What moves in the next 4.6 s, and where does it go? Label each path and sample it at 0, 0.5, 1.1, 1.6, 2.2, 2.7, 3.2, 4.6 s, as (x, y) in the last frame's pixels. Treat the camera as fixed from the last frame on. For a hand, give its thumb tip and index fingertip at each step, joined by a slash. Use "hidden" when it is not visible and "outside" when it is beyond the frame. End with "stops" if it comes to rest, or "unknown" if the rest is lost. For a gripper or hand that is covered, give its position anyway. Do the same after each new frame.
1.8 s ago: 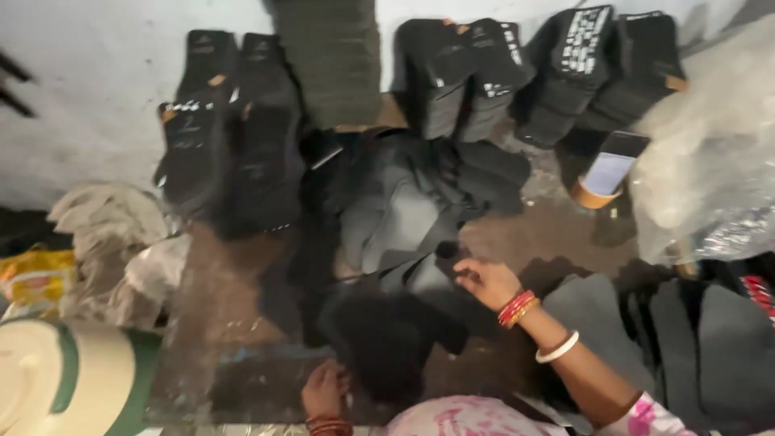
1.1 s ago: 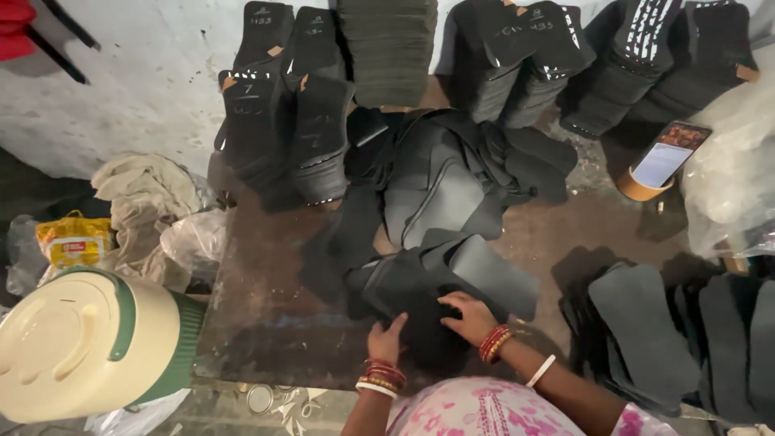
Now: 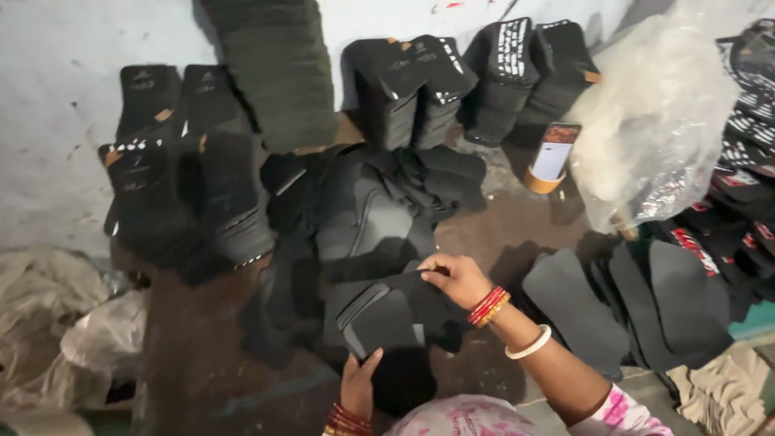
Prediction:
stack of black fabric pieces: (385, 333) (370, 340) (405, 320) (415, 308) (446, 331) (421, 322) (414, 306) (445, 331)
dark grey fabric piece: (406, 303) (387, 319) (439, 314) (482, 297) (581, 309) stops
left hand: (378, 349)/(377, 337) (362, 329)/(378, 319) (419, 334)/(416, 320) (417, 327)/(424, 319) (446, 342)/(444, 327) (405, 322)/(407, 308) (390, 321)/(412, 301) (415, 317)/(427, 314)
right hand: (426, 275)/(423, 270) (453, 293)/(447, 297) (470, 312)/(467, 312) (505, 305)/(513, 307) (507, 320)/(520, 280) (603, 309)/(609, 295) (424, 352)/(422, 307) (481, 350)/(443, 339)

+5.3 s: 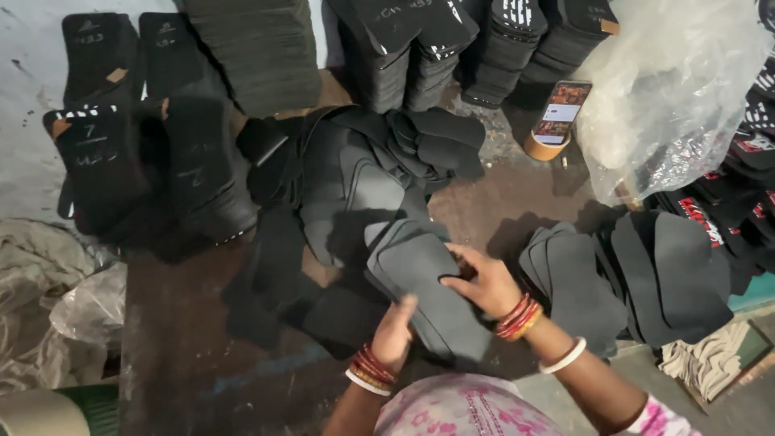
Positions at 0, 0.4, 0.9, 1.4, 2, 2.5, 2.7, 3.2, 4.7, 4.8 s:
dark grey fabric piece: (434, 291) (584, 287) (584, 287) (584, 287) hidden hidden hidden hidden hidden hidden
dark grey fabric piece: hidden (427, 285) (465, 297) (645, 253) (646, 262) stops
dark grey fabric piece: hidden hidden hidden (441, 289) (482, 281) (570, 268) stops
left hand: (400, 299)/(418, 296) (416, 310)/(417, 295) (411, 303)/(424, 289) (418, 305)/(418, 294) (420, 302)/(420, 292) (415, 300)/(419, 287) (426, 311)/(423, 293) (407, 295)/(364, 259) (439, 335)/(428, 286) (436, 335)/(426, 285)
right hand: (445, 284)/(446, 249) (445, 289)/(451, 261) (471, 290)/(472, 271) (647, 252)/(666, 236) (510, 291)/(521, 285) (526, 288)/(524, 275) (467, 305)/(466, 278) (461, 301)/(445, 279) (422, 322)/(427, 297) (424, 323)/(429, 297)

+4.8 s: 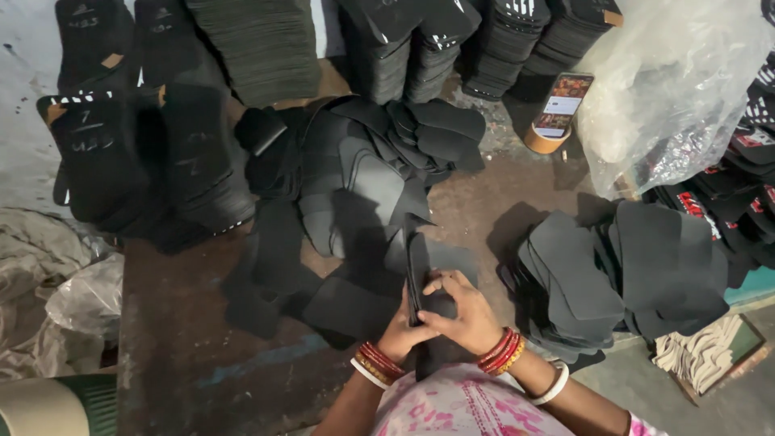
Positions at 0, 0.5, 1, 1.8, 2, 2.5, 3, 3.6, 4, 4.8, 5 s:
stack of black fabric pieces: (420, 285) (411, 289) (416, 282) (408, 291) (402, 280) (417, 287) (419, 287) (420, 287) (426, 287) (421, 292) (419, 286)
dark grey fabric piece: hidden hidden (427, 268) (435, 277) (436, 268) (709, 263) (693, 269) stops
dark grey fabric piece: hidden hidden hidden hidden hidden (423, 280) (445, 285) (493, 271) (583, 264) stops
dark grey fabric piece: hidden hidden hidden hidden hidden hidden hidden (437, 288) (440, 288) (456, 292) (459, 291)
left hand: (436, 329)/(427, 278) (420, 308)/(421, 284) (411, 302)/(415, 293) (397, 306)/(406, 299) (392, 317)/(405, 303) (396, 318)/(407, 303) (425, 307)/(430, 296) (413, 309)/(423, 296) (405, 310)/(418, 293) (420, 313)/(429, 298) (426, 301)/(429, 291)
right hand: (424, 316)/(429, 290) (450, 294)/(446, 296) (431, 316)/(436, 281) (449, 305)/(435, 280) (446, 310)/(443, 274) (645, 268)/(657, 246) (463, 296)/(477, 281) (522, 275)/(523, 264) (490, 295)/(493, 277) (463, 308)/(463, 280) (471, 297)/(487, 278)

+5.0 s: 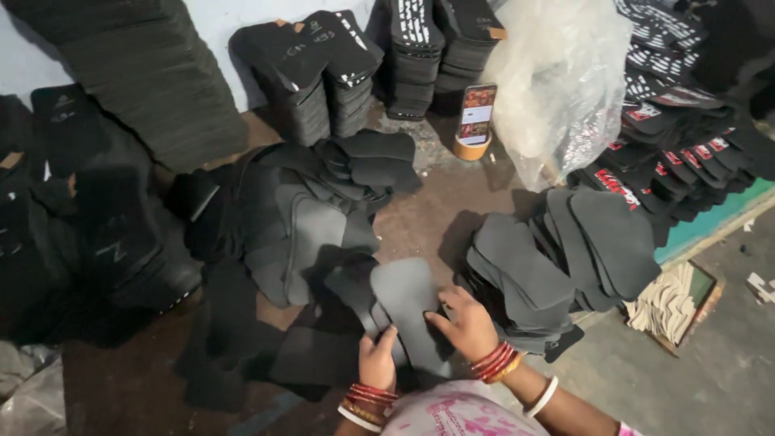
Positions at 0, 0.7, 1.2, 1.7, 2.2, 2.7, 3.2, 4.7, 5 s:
stack of black fabric pieces: (381, 315) (385, 313) (339, 302) (385, 310) (387, 318) (396, 320) (391, 314) (396, 315) (401, 313)
dark grey fabric piece: (414, 312) (582, 241) (582, 241) (582, 241) (582, 241) (582, 241) hidden hidden hidden
dark grey fabric piece: hidden (403, 319) (416, 292) (519, 262) (519, 262) (519, 262) (519, 262) hidden hidden
dark grey fabric piece: hidden hidden hidden (392, 306) (397, 316) (427, 345) (593, 232) (585, 237) (585, 237)
left hand: (390, 328)/(393, 317) (376, 349)/(382, 317) (364, 321)/(365, 313) (382, 326)/(392, 323) (385, 327)/(392, 322) (401, 352)/(385, 319) (382, 324)/(378, 316) (411, 347)/(409, 339) (411, 349)/(416, 337)
right hand: (429, 314)/(440, 292) (511, 269)/(516, 253) (437, 291)/(441, 288) (412, 355)/(400, 356) (419, 314)/(424, 281) (443, 323)/(449, 319) (597, 227)/(615, 199) (427, 301)/(416, 272) (427, 299)/(419, 254)

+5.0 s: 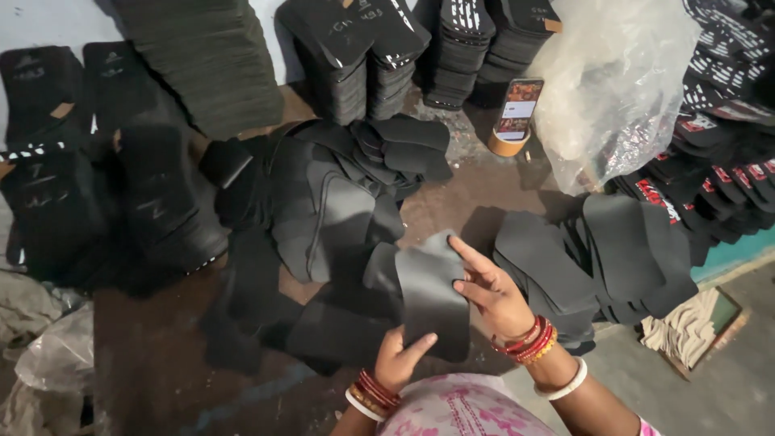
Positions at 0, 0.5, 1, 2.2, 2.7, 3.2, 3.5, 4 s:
stack of black fabric pieces: (434, 297) (453, 278) (475, 275) (537, 263) stops
dark grey fabric piece: hidden hidden (402, 267) (404, 272) (588, 223) (654, 232) (639, 246) (639, 246)
dark grey fabric piece: (337, 333) (337, 333) (337, 333) (337, 333) (337, 333) (337, 333) (339, 339) (371, 334)
left hand: (431, 336)/(436, 325) (432, 326)/(435, 304) (390, 316)/(385, 296) (331, 346)/(327, 338) (296, 355)/(293, 348) (309, 349)/(288, 331) (319, 346)/(287, 326) (353, 329)/(348, 321)
right hand: (455, 288)/(451, 243) (476, 269)/(484, 224) (527, 279)/(526, 265) (428, 276)/(430, 251) (596, 235)/(598, 218) (627, 252)/(647, 229) (540, 267)/(542, 253) (406, 333)/(397, 306)

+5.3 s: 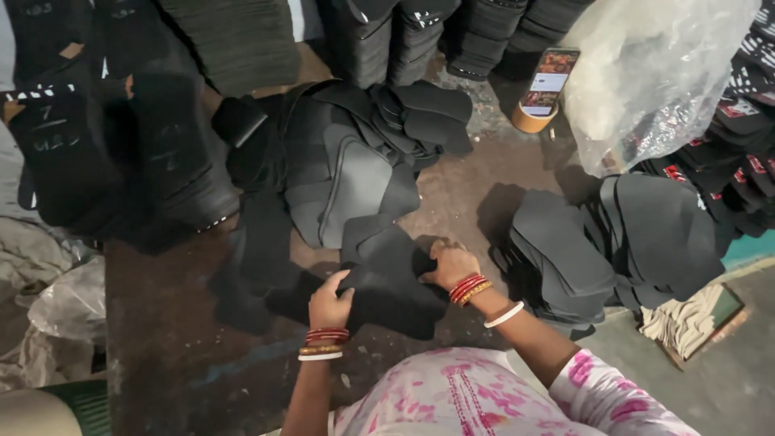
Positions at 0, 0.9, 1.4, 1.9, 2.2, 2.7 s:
dark grey fabric piece: (394, 291) (432, 293) (574, 256) stops
dark grey fabric piece: (400, 260) (436, 299) (567, 261) hidden hidden hidden
dark grey fabric piece: (366, 236) (366, 236) (366, 236) (395, 253) (467, 277) (619, 240)
left hand: (353, 290)/(348, 271) (413, 299)/(407, 264) (350, 271)/(332, 262) (396, 277)/(387, 269) (422, 306)/(421, 288) (319, 320)/(275, 302)
right hand: (422, 280)/(434, 257) (451, 326)/(453, 277) (571, 254)/(591, 228) (452, 297)/(451, 272) (464, 281)/(458, 268) (619, 259)/(624, 247)

